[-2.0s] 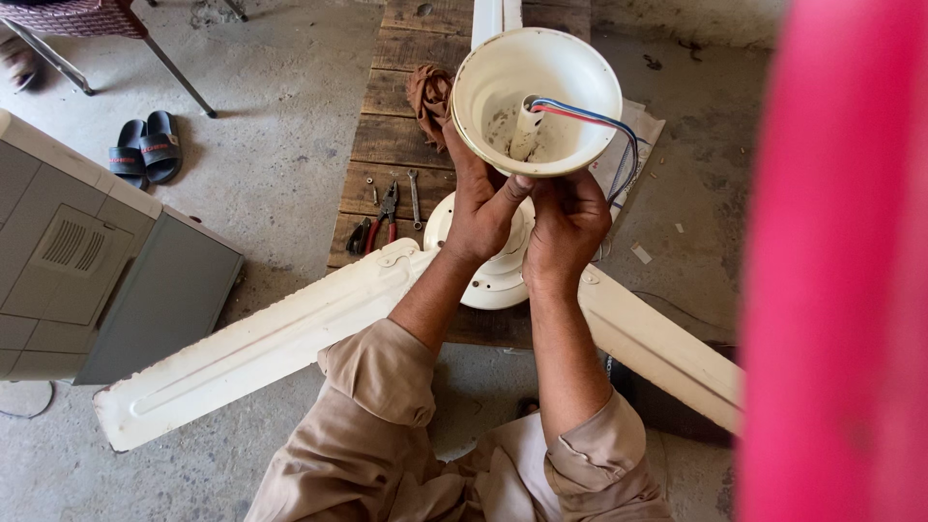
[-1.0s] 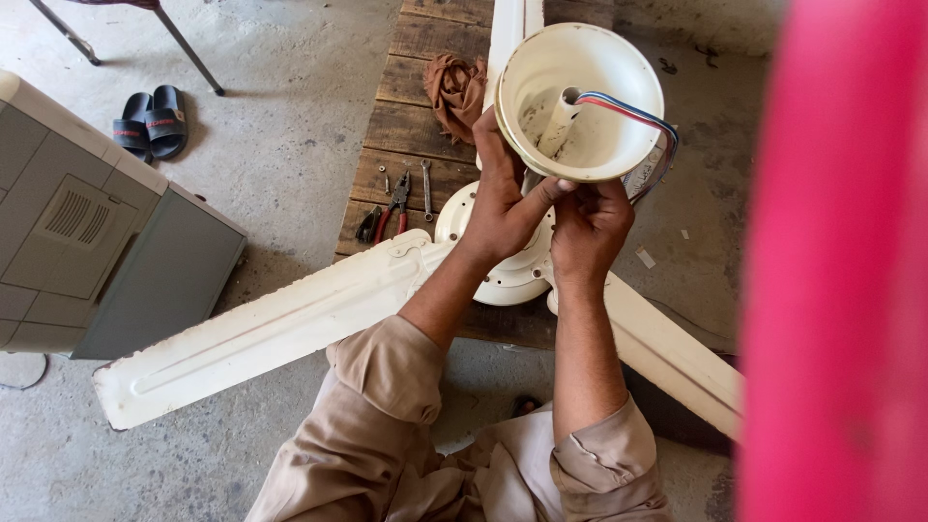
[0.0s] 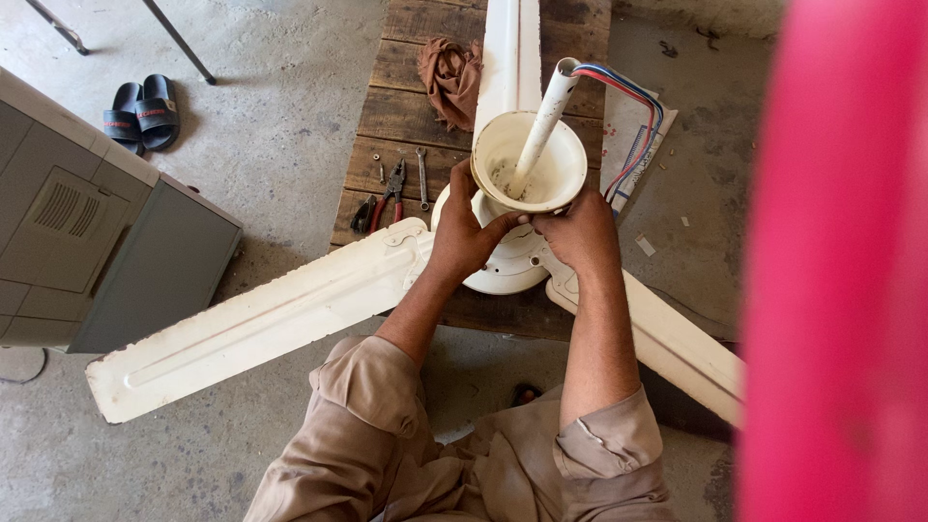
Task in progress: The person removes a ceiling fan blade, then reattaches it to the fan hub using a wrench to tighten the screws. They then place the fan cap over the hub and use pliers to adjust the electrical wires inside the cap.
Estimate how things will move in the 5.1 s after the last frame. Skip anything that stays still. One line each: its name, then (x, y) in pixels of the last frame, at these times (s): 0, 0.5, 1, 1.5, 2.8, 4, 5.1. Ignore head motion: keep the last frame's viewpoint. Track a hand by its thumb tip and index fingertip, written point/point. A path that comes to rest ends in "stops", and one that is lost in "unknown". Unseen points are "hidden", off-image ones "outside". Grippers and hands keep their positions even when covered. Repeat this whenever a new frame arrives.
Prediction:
metal hanging shackle with black rubber roller: (362, 215) (362, 215) (362, 215) (362, 215) hidden (442, 277) (489, 250)
left hand: (526, 217)/(480, 155) (496, 218)/(467, 174) (358, 192)/(355, 182) (357, 192)/(349, 184) (388, 178)/(382, 167) (391, 170)/(390, 144) (377, 180)/(376, 177)
right hand: (531, 213)/(540, 197) (535, 233)/(554, 207) (517, 370)/(533, 344) (510, 347)/(542, 314) (452, 296)/(468, 263) (449, 283)/(448, 261) (498, 260)/(494, 221)

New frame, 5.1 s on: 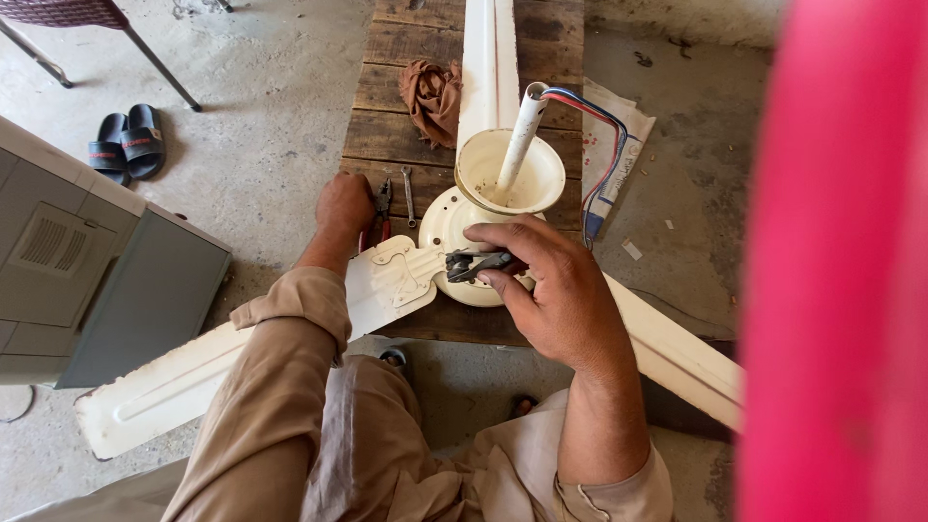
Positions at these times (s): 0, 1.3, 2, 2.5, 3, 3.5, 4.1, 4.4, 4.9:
metal hanging shackle with black rubber roller: (476, 264) (505, 245) (570, 181) (600, 178) (604, 190) (630, 133) (610, 143) (638, 130) (633, 52)
small metal bolt with nut: hidden hidden (334, 151) (411, 141) hidden hidden hidden hidden hidden
left hand: (365, 198)/(364, 195) (368, 205)/(359, 197) (333, 138)/(330, 145) (402, 113)/(410, 119) (544, 115)/(542, 78) (549, 122)/(556, 94) (537, 118)/(545, 90) (542, 122)/(541, 90) (548, 119)/(540, 90)
right hand: (482, 276)/(476, 238) (504, 251)/(510, 224) (577, 217)/(593, 196) (581, 215)/(613, 186) (578, 202)/(613, 161) (592, 150)/(635, 75) (579, 154)/(640, 76) (590, 138)/(637, 90) (594, 69)/(630, 35)

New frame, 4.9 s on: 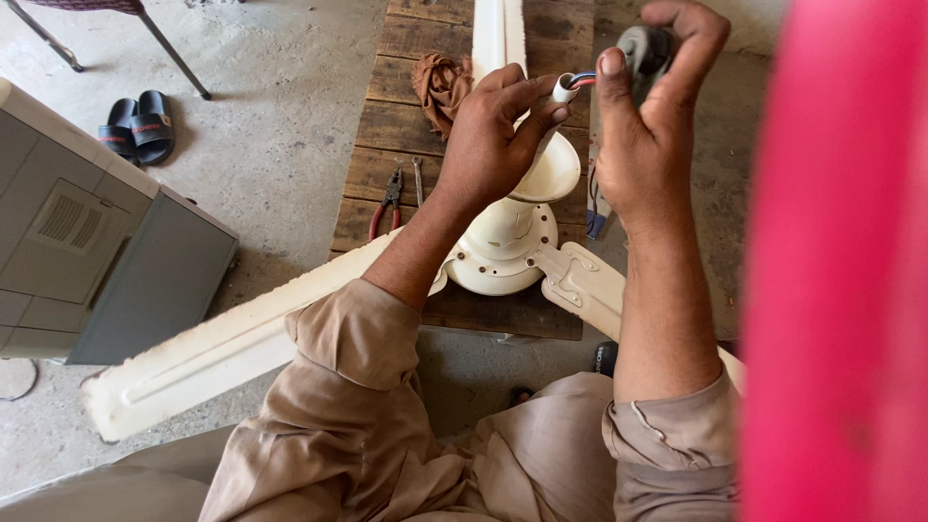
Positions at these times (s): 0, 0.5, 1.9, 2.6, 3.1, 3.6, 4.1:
metal hanging shackle with black rubber roller: (644, 52) (617, 51) (576, 55) (577, 64) (579, 68) stops
left hand: (564, 110)/(557, 81) (567, 107)/(564, 71) (551, 77)/(556, 47) (556, 86)/(565, 62) (553, 98)/(561, 74) (554, 101)/(563, 77) (550, 103)/(558, 85)
right hand: (615, 59)/(651, 28) (588, 72)/(634, 8) (559, 87)/(590, 21) (584, 89)/(592, 27) (574, 94)/(635, 24) (572, 121)/(596, 102) (544, 140)/(579, 101)

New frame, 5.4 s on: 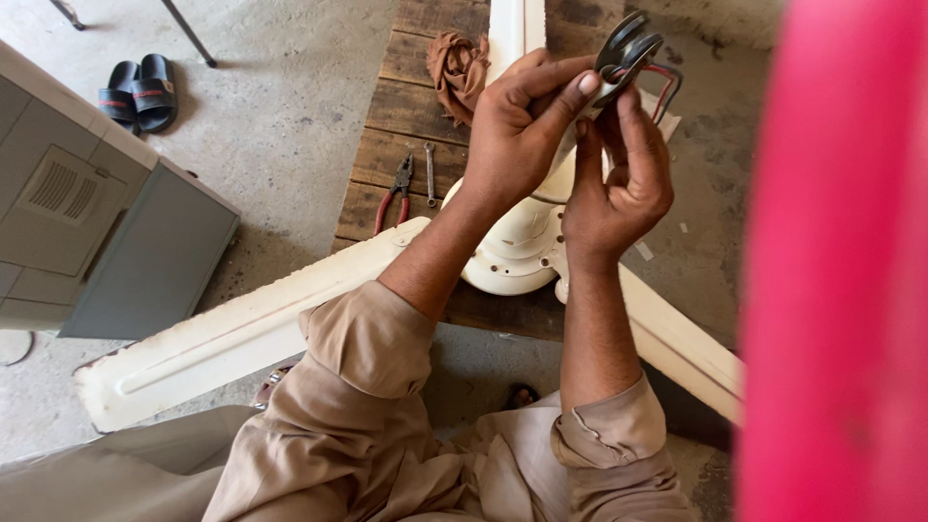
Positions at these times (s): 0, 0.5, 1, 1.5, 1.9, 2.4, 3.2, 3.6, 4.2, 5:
left hand: (590, 87)/(598, 62) (602, 92)/(596, 53) (613, 81)/(596, 46) (606, 83)/(588, 47) (594, 85)/(606, 48) (584, 106)/(580, 56) (577, 103)/(582, 47) (581, 104)/(579, 53) (584, 117)/(584, 69) (588, 120)/(597, 69)

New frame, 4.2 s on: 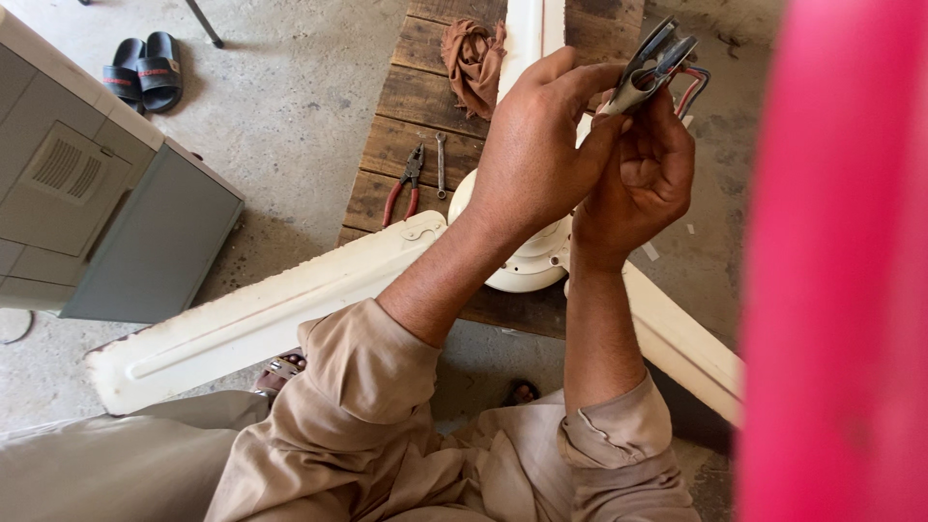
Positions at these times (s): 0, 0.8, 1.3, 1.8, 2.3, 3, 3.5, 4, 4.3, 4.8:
metal hanging shackle with black rubber roller: (652, 64) (669, 69) (665, 70) (657, 74) (650, 66) (653, 67) (664, 74) stops
left hand: (613, 119)/(616, 70) (618, 122)/(630, 70) (609, 121)/(624, 72) (614, 105)/(625, 73) (607, 101)/(616, 71) (607, 102)/(610, 76) (603, 116)/(615, 81) (577, 133)/(587, 83) (514, 127)/(542, 115) (496, 117)/(532, 93)
right hand: (617, 123)/(664, 93) (632, 120)/(666, 105) (626, 116)/(659, 107) (605, 121)/(654, 110) (636, 124)/(655, 102) (638, 118)/(642, 81) (651, 121)/(652, 84) (652, 121)/(641, 88) (645, 121)/(631, 103) (644, 123)/(628, 97)

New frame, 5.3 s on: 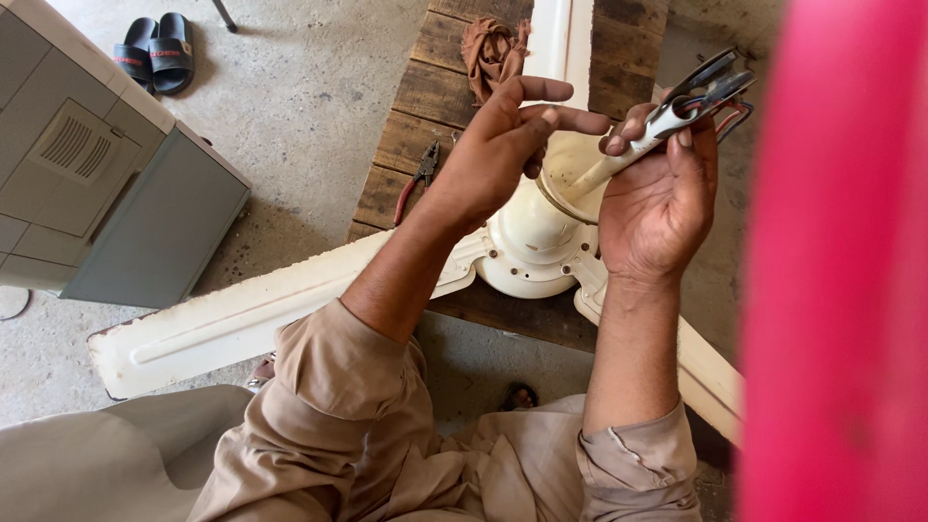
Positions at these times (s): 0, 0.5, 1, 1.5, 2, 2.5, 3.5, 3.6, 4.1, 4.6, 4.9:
metal hanging shackle with black rubber roller: (705, 88) (705, 90) (708, 90) (703, 91) (701, 91) (697, 88) (690, 85) stops
small metal bolt with nut: (541, 122) (579, 98) (637, 92) (652, 99) (641, 89) (631, 79) hidden hidden hidden hidden hidden
left hand: (550, 113)/(567, 90) (607, 96)/(612, 92) (626, 90)/(635, 65) (644, 90)/(646, 87) (647, 96)/(655, 90) (646, 88)/(625, 66) (638, 87)/(635, 71) (639, 89)/(634, 75) (638, 95)/(632, 75) (628, 85)/(633, 56) (630, 129)/(641, 90)
right hand: (676, 138)/(664, 109) (683, 140)/(682, 96) (685, 140)/(687, 94) (679, 141)/(671, 109) (680, 139)/(677, 110) (678, 140)/(675, 112) (670, 135)/(683, 104) (667, 139)/(681, 107) (667, 138)/(681, 109) (659, 136)/(699, 96) (658, 137)/(702, 88)

